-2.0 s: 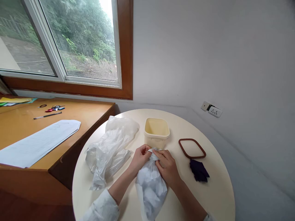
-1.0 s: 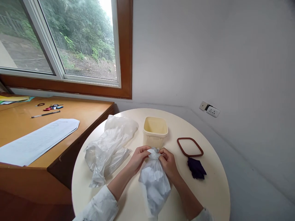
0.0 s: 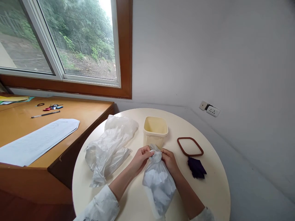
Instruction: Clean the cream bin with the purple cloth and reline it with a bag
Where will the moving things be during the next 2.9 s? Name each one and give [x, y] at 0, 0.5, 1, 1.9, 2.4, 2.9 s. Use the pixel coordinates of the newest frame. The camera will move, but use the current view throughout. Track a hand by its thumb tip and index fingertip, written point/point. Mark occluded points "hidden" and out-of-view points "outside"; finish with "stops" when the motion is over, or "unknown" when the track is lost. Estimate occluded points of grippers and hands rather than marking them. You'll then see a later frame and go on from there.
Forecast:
left hand: [154, 152]/[149, 155] [153, 147]/[147, 151] [155, 150]/[151, 151] [155, 151]/[154, 148] [155, 149]/[153, 155] [154, 148]/[152, 154]
right hand: [160, 155]/[161, 158] [160, 157]/[155, 147] [163, 152]/[162, 150] [164, 153]/[163, 154] [169, 148]/[166, 152] [174, 147]/[169, 152]

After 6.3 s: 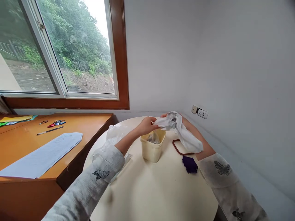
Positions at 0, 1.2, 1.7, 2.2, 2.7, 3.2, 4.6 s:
white plastic bag with paper scraps: [174, 128] [158, 122] [152, 124] [148, 125] [148, 138] [156, 142] [159, 144]
left hand: [161, 127]/[158, 126] [143, 110]/[142, 113] [135, 107]/[139, 107] [125, 104]/[132, 106] [135, 113]/[129, 110] [155, 155]/[157, 141] [145, 134]/[142, 137]

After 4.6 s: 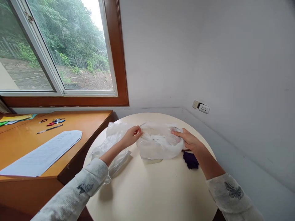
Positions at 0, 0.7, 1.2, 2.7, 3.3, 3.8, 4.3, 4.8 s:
white plastic bag with paper scraps: [158, 142] [155, 140] [154, 146] [152, 155] [150, 153] [149, 154] [149, 160] [154, 156]
left hand: [143, 131]/[141, 134] [136, 126]/[129, 133] [130, 152]/[122, 159] [137, 139]/[128, 144] [145, 128]/[142, 132] [126, 135]/[117, 136] [146, 136]/[143, 130] [136, 129]/[129, 131]
right hand: [172, 132]/[170, 129] [175, 128]/[174, 127] [176, 127]/[173, 128] [181, 129]/[184, 124] [166, 155]/[162, 157] [184, 149]/[180, 149] [168, 156]/[166, 150] [180, 154]/[178, 156]

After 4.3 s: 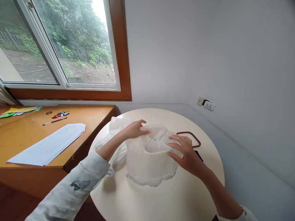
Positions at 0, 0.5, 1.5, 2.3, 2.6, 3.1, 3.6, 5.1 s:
white plastic bag with paper scraps: [151, 155] [156, 151] [154, 157] [156, 157] [157, 158] [154, 158] [153, 161] [154, 165]
left hand: [149, 131]/[145, 125] [138, 124]/[131, 125] [142, 155]/[146, 157] [150, 151]/[156, 147] [147, 149]/[154, 146] [143, 122]/[149, 127] [145, 134]/[144, 138] [156, 159]/[139, 134]
right hand: [171, 152]/[168, 146] [183, 150]/[181, 152] [161, 125]/[160, 129] [172, 123]/[173, 128] [171, 129]/[172, 134] [165, 127]/[162, 123] [166, 128]/[167, 135] [158, 157]/[170, 134]

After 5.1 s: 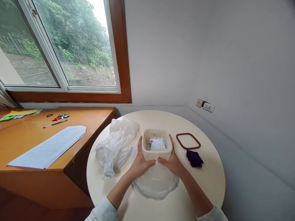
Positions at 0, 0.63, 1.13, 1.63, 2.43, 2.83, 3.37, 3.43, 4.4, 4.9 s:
left hand: [157, 160]/[140, 136] [153, 166]/[150, 144] [147, 136]/[149, 131] [146, 142]/[145, 142] [139, 128]/[142, 124] [141, 131]/[147, 128] unknown
right hand: [159, 158]/[170, 135] [160, 165]/[162, 146] [167, 130]/[163, 127] [164, 133]/[162, 137] [174, 129]/[171, 124] [171, 129]/[164, 126] unknown

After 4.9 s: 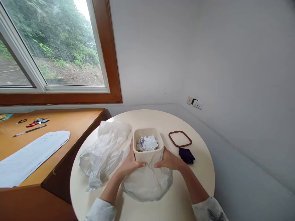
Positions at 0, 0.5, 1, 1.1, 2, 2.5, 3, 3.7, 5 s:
brown square rim ring: [180, 139] [180, 138] [166, 118] [159, 115] [150, 104] [144, 106] [142, 106] [144, 123] [147, 133]
left hand: [146, 162]/[134, 135] [126, 143]/[128, 142] [127, 144]/[127, 148] [128, 145]/[128, 147] [122, 114]/[120, 118] [140, 115]/[140, 122] [135, 114]/[136, 118] [135, 115]/[136, 121] [138, 124]/[139, 124]
right hand: [157, 167]/[154, 142] [174, 143]/[174, 144] [170, 127]/[169, 126] [166, 129]/[164, 128] [155, 117]/[154, 117] [146, 123]/[146, 125] [145, 125]/[141, 125] [161, 116]/[157, 112] [161, 129]/[161, 133]

